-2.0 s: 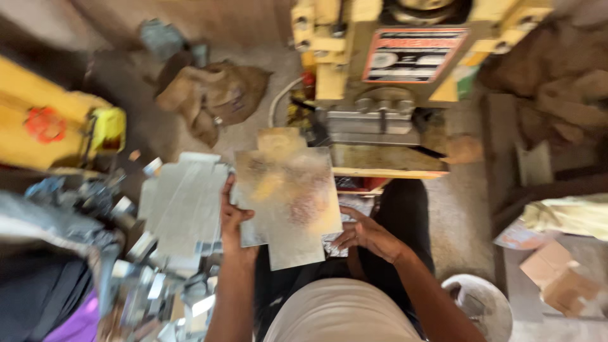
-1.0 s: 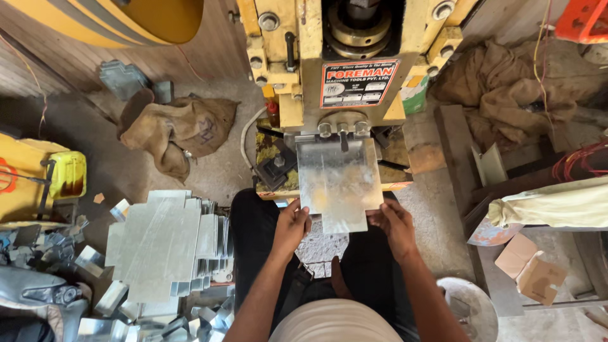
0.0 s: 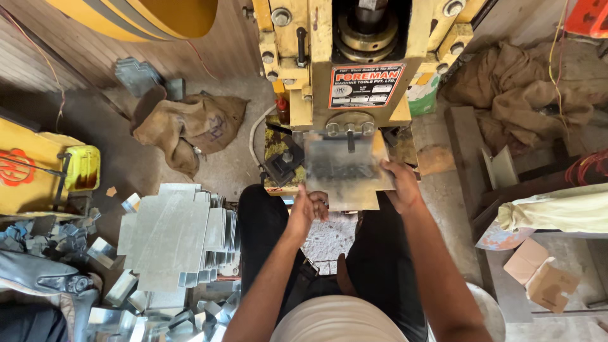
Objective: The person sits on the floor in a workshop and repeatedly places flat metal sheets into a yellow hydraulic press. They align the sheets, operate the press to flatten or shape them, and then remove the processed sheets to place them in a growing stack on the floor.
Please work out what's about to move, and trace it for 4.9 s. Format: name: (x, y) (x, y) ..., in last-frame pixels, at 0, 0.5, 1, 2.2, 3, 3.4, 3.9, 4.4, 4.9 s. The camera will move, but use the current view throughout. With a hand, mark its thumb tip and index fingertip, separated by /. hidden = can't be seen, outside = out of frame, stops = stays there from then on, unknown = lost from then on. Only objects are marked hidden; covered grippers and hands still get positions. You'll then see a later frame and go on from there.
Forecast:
notched metal sheet: (348, 171) (355, 176) (349, 173) (362, 166) (346, 160) (350, 151) (355, 169) (350, 154) (349, 147)
left hand: (298, 184)/(328, 198) (324, 194)/(323, 185) (316, 200)/(318, 191) (324, 188)/(333, 182) (333, 217)/(337, 215) (352, 168)/(351, 182) (300, 185)/(321, 183) (323, 178)/(311, 158) (319, 173)/(307, 154)
right hand: (389, 160)/(380, 158) (398, 219)/(390, 214) (386, 204)/(390, 182) (378, 185)/(377, 178) (357, 190)/(350, 188) (386, 183)/(364, 189) (380, 182)/(392, 167) (368, 178)/(388, 153) (371, 172)/(385, 154)

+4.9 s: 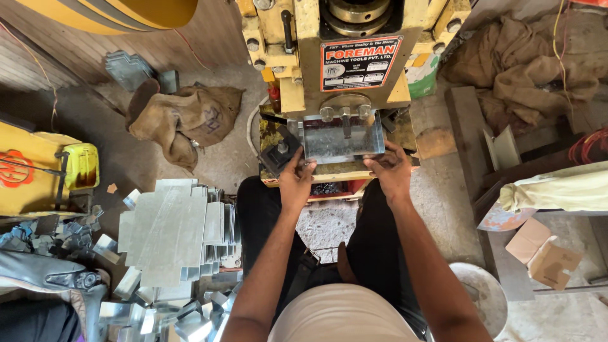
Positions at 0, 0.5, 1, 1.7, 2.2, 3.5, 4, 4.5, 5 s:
notched metal sheet: (343, 138) (347, 140) (324, 179) (103, 330) (103, 330) hidden hidden hidden hidden
notched metal sheet: (165, 233) (165, 233) (165, 233) (165, 233) (162, 240) (351, 175) (353, 169) (354, 165) (349, 170)
left hand: (315, 165)/(302, 146) (328, 168)/(305, 146) (311, 227)/(308, 218) (151, 226)/(123, 229) (147, 255)/(118, 259) (319, 197)/(323, 192) (311, 186)/(318, 182) (297, 178)/(313, 171) (334, 204)/(326, 177)
right hand: (367, 162)/(380, 143) (367, 156)/(378, 138) (366, 184)/(369, 174) (307, 217)/(300, 216) (325, 217)/(321, 216) (391, 189)/(393, 172) (399, 175)/(395, 163) (399, 147)/(385, 145) (390, 241)/(375, 237)

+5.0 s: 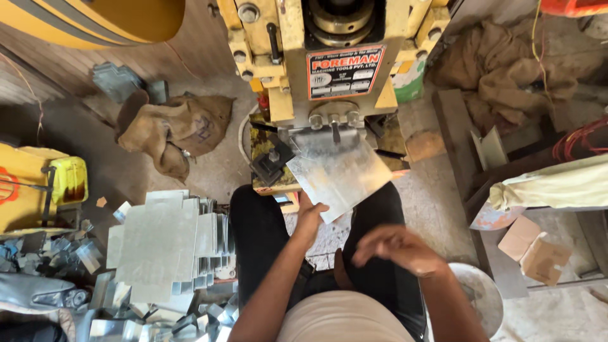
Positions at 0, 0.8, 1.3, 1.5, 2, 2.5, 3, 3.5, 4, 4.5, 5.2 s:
notched metal sheet: (339, 174) (336, 163) (340, 153) (338, 154) (336, 159) (336, 158) (337, 148) (362, 185) (337, 150) (337, 146) (346, 176)
left hand: (326, 207)/(318, 181) (298, 187)/(305, 188) (281, 186)/(305, 185) (293, 180)/(321, 196) (311, 183)/(308, 172) (323, 212)/(333, 208) (340, 163)/(346, 175) (312, 179)/(328, 184) (312, 173)/(299, 156) (309, 172)/(295, 155) (320, 210)/(309, 193)
right hand: (379, 243)/(365, 239) (380, 180)/(378, 165) (399, 153)/(372, 163) (375, 153)/(370, 146) (350, 188)/(342, 186) (351, 185)/(346, 191) (370, 182)/(360, 184) (401, 165)/(383, 162) (360, 170)/(376, 144) (362, 165)/(377, 144) (390, 173)/(382, 168)

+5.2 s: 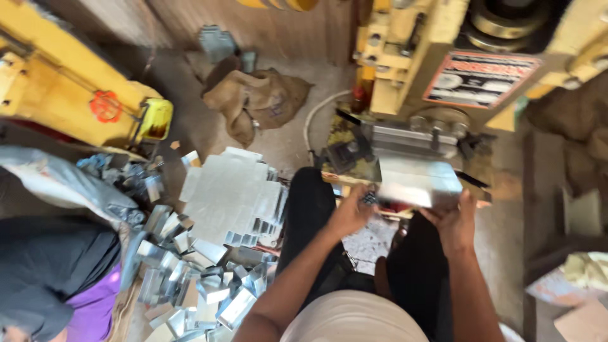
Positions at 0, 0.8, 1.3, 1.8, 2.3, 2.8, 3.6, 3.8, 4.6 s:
notched metal sheet: (418, 182) (140, 249) (145, 247) hidden hidden hidden hidden hidden hidden
notched metal sheet: (224, 196) (224, 196) (220, 191) (287, 180) (428, 201) (415, 182) (416, 177) (427, 166) (410, 178)
left hand: (378, 207)/(373, 188) (283, 184)/(272, 175) (188, 191)/(158, 198) (261, 168)/(254, 168) (397, 195)/(393, 181) (379, 202)/(379, 192) (375, 188)/(380, 180) (358, 175)/(378, 175) (379, 190)/(378, 175)
right hand: (467, 194)/(457, 186) (324, 224)/(313, 220) (368, 219)/(360, 218) (375, 220)/(370, 210) (453, 223)/(457, 215) (453, 214)/(461, 197) (478, 203)/(460, 189) (500, 196)/(472, 185) (472, 215)/(482, 201)

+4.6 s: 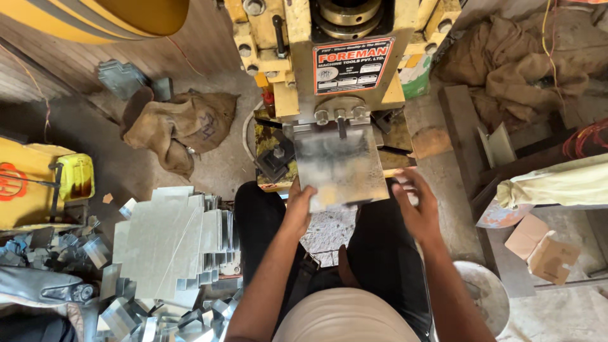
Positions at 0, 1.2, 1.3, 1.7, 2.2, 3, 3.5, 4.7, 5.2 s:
notched metal sheet: (340, 169) (341, 152) (338, 154) (342, 153) (336, 155) (360, 178) (340, 144) (346, 148) (276, 196)
left hand: (315, 190)/(311, 175) (275, 186)/(305, 179) (282, 181)/(309, 173) (304, 183)/(315, 177) (308, 188)/(311, 179) (341, 191)/(345, 202) (320, 174)/(307, 156) (326, 183)/(306, 163) (307, 236)/(307, 223)
right hand: (396, 188)/(401, 173) (403, 146)/(376, 149) (381, 145)/(365, 145) (354, 181)/(355, 172) (350, 184)/(347, 187) (407, 168)/(375, 164) (359, 175)/(382, 141) (395, 167)/(385, 151) (320, 204)/(321, 190)

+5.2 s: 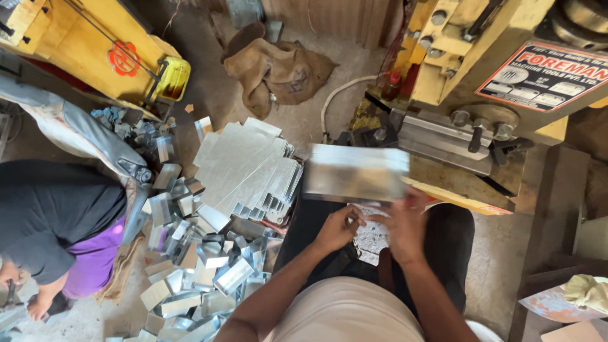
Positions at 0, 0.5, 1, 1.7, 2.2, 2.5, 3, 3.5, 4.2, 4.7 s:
notched metal sheet: (357, 173) (145, 193) hidden hidden hidden hidden hidden hidden hidden hidden
notched metal sheet: (241, 166) (241, 166) (221, 184) (418, 187) (439, 177) (429, 174) (433, 175) (442, 173) (428, 171) (432, 169)
left hand: (357, 224)/(364, 213) (247, 150)/(221, 137) (192, 167)/(181, 170) (377, 181)/(378, 173) (390, 181)/(396, 175) (380, 182)/(388, 176) (375, 166)/(389, 175) (379, 165)/(399, 168) (381, 168)/(382, 169) (383, 180)/(390, 171)
right hand: (396, 202)/(401, 189) (381, 203)/(373, 200) (402, 221)/(394, 217) (440, 225)/(443, 213) (475, 208)/(484, 193) (468, 206)/(472, 190) (498, 204)/(473, 188) (488, 186)/(481, 175) (461, 217)/(474, 199) (469, 211)/(469, 196)

